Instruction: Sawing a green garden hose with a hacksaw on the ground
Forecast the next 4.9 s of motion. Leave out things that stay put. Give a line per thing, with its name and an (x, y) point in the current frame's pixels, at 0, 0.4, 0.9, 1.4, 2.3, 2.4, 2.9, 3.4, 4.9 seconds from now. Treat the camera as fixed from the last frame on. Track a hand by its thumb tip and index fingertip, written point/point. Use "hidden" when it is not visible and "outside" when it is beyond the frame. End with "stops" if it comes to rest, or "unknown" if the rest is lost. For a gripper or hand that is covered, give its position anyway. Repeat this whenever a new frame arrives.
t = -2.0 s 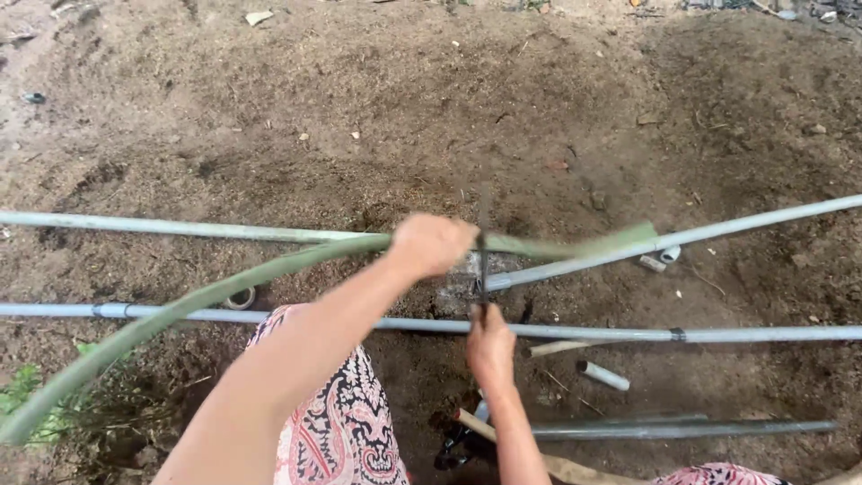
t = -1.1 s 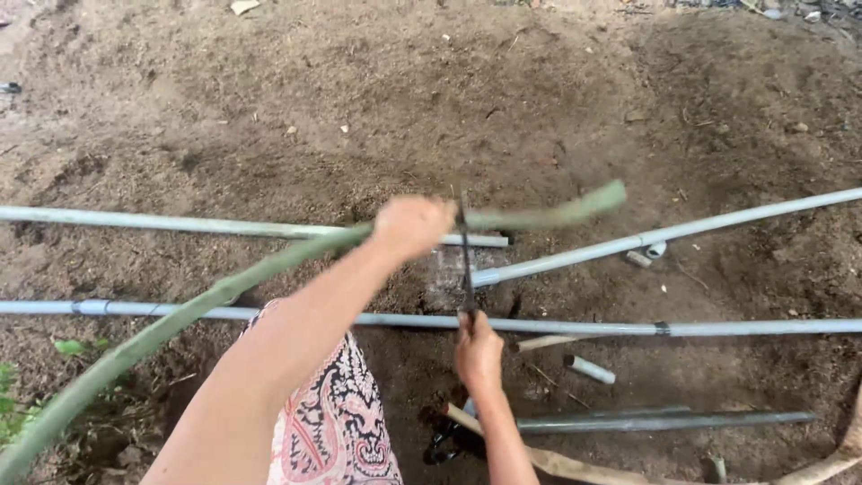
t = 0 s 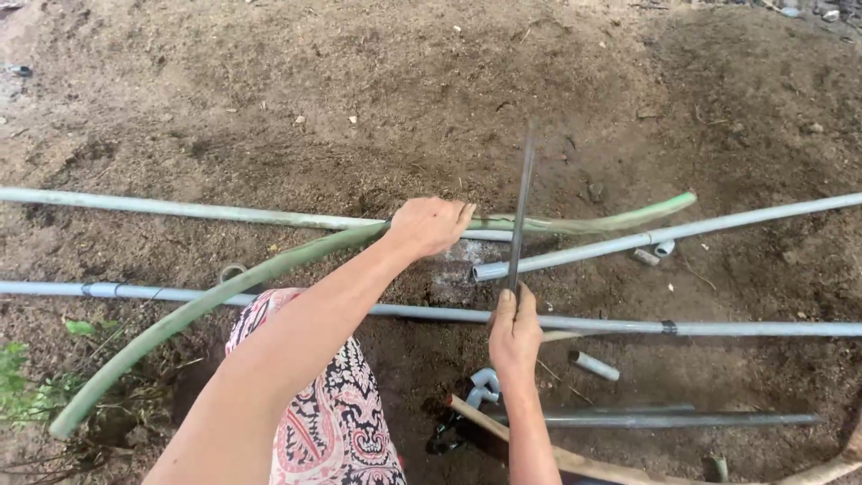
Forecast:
green garden hose: (369, 232) (365, 222) (359, 213) (360, 217) (359, 214) (360, 214) (362, 214) (355, 222) (357, 220)
hacksaw: (521, 216) (487, 225) (469, 232) (473, 231) (467, 228) (468, 229) (471, 228) (470, 234) (469, 237)
left hand: (470, 208)/(451, 222) (460, 200)/(443, 211) (439, 192)/(435, 189) (452, 189)/(437, 197) (444, 183)/(429, 197) (448, 186)/(432, 199) (446, 195)/(433, 197) (452, 190)/(434, 206) (448, 180)/(430, 205)
right hand: (510, 293)/(510, 288) (483, 302)/(487, 293) (473, 306)/(480, 295) (466, 306)/(478, 295) (473, 306)/(482, 296) (473, 303)/(481, 292) (475, 307)/(481, 294) (474, 308)/(478, 296) (476, 317)/(485, 299)

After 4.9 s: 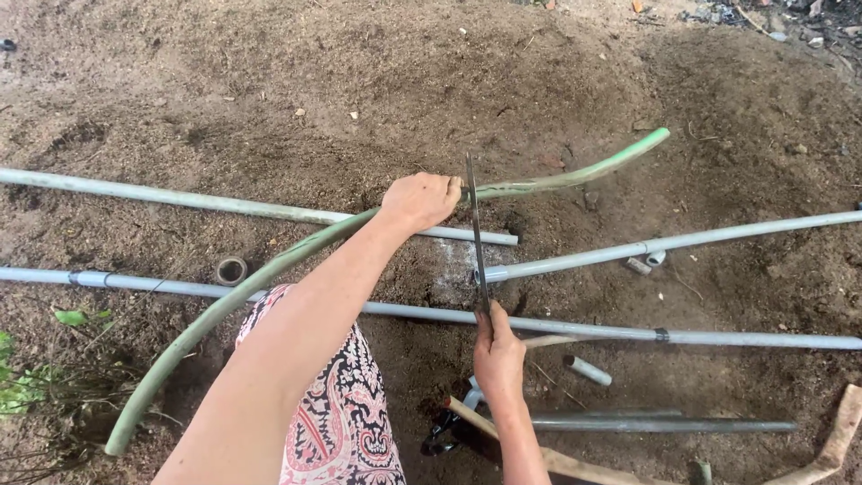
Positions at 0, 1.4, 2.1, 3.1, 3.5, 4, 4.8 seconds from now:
green garden hose: (366, 218) (364, 215) (378, 227) stops
hacksaw: (477, 240) (476, 229) (464, 237) (462, 232) (460, 228) (460, 231) (462, 242)
left hand: (461, 182)/(441, 206) (454, 220)/(456, 199) (450, 230)/(449, 215) stops
right hand: (481, 320)/(490, 302) (477, 296)/(481, 283) (464, 287)/(473, 269) (469, 282)/(474, 268) (465, 274)/(471, 264) (467, 281)/(472, 266) (465, 287)/(474, 273)

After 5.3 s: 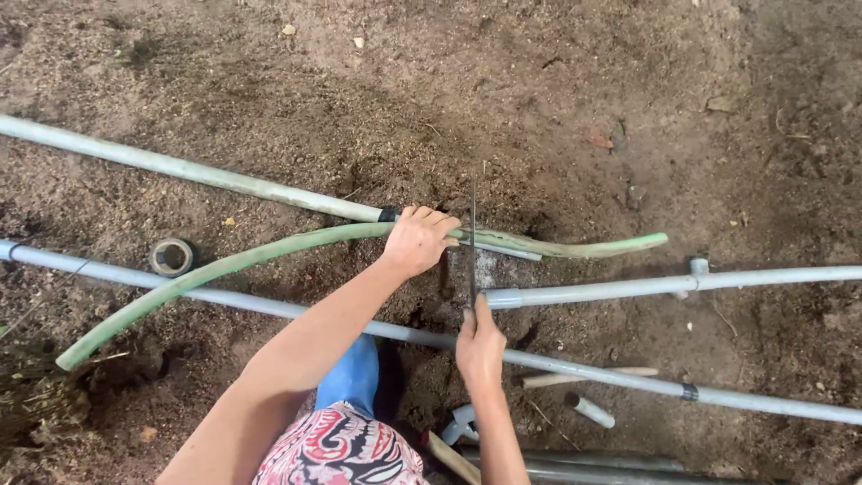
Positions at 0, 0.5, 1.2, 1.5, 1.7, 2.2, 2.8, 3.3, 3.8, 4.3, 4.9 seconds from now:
hacksaw: (473, 252) (472, 246) (472, 277) (473, 251) (473, 277) (473, 268) (474, 248) (473, 253) (473, 257) (473, 260) (472, 277)
right hand: (469, 315)/(480, 297) (468, 309)/(481, 290) (463, 349)/(475, 327) (466, 317)/(480, 297) (466, 350)/(477, 328) (465, 335)/(478, 315) (467, 311)/(480, 293) (466, 313)/(478, 294) (464, 317)/(477, 299) (464, 324)/(478, 306) (463, 350)/(476, 329)

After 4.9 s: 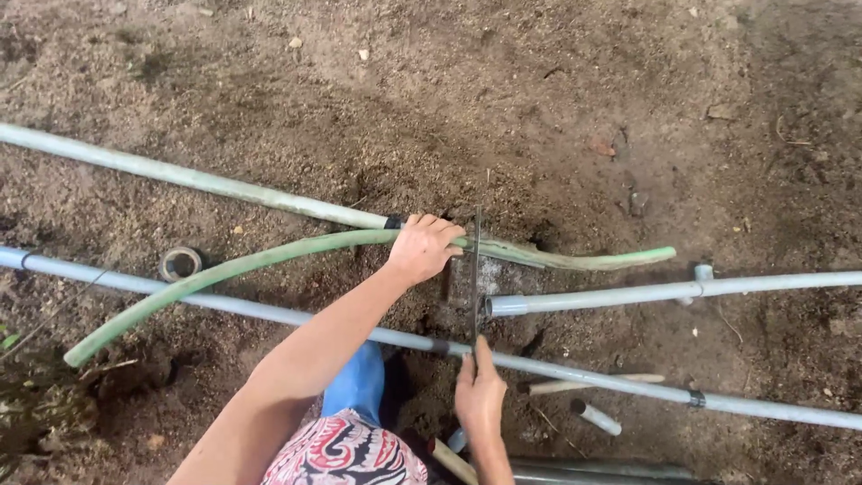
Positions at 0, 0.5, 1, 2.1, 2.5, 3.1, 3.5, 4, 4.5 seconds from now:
hacksaw: (475, 284) (476, 282) (476, 276) (475, 257) stops
right hand: (467, 357)/(480, 337) (468, 356)/(481, 335) (469, 345)/(481, 327) (465, 320)/(478, 302) (468, 318)/(483, 300) (467, 329)/(478, 308) (471, 323)/(483, 306) stops

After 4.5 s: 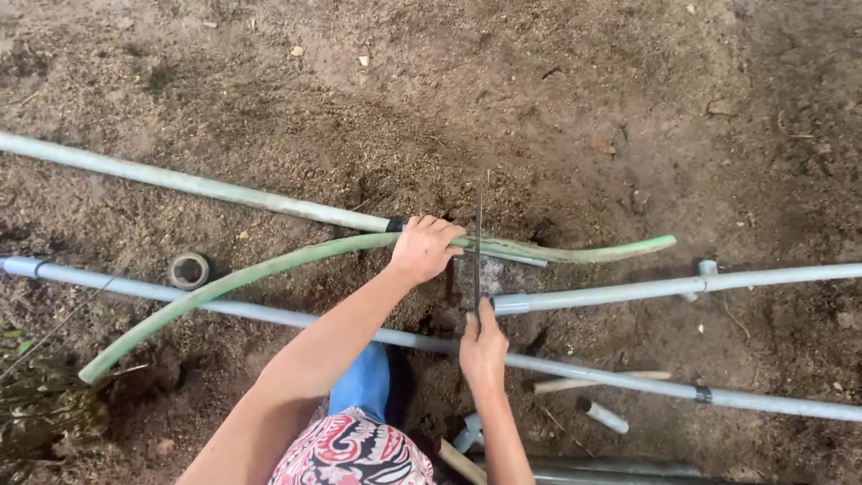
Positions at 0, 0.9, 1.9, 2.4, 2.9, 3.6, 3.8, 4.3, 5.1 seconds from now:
right hand: (472, 318)/(484, 300) (471, 321)/(483, 303) (470, 328)/(482, 310) (470, 333)/(481, 316) (472, 341)/(483, 321) (471, 331)/(482, 314) (471, 331)/(483, 312) (470, 339)/(480, 323) (468, 330)/(484, 309)

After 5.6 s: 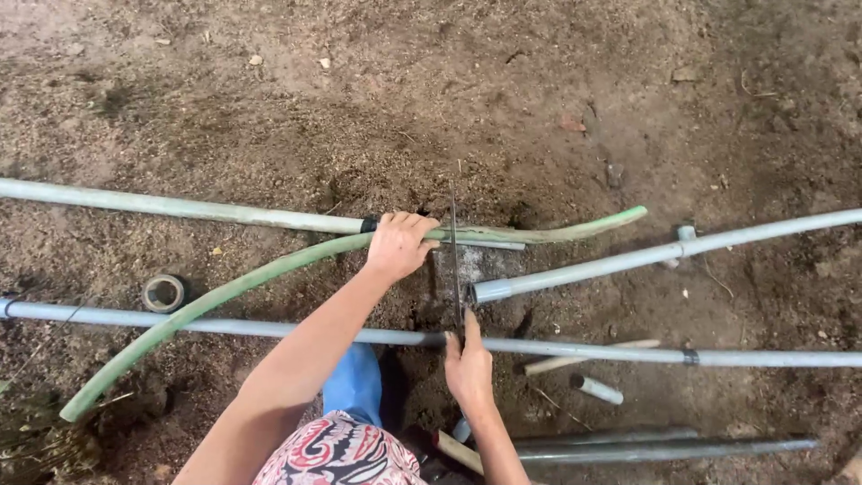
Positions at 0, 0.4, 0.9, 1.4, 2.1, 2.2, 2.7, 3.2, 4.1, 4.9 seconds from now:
right hand: (452, 336)/(469, 311) (448, 337)/(460, 319) (445, 336)/(460, 319) (445, 337)/(459, 320) (457, 340)/(466, 318) (455, 341)/(464, 319) (458, 349)/(470, 327) (465, 354)/(478, 318) (458, 338)/(469, 302) (460, 355)/(471, 322)

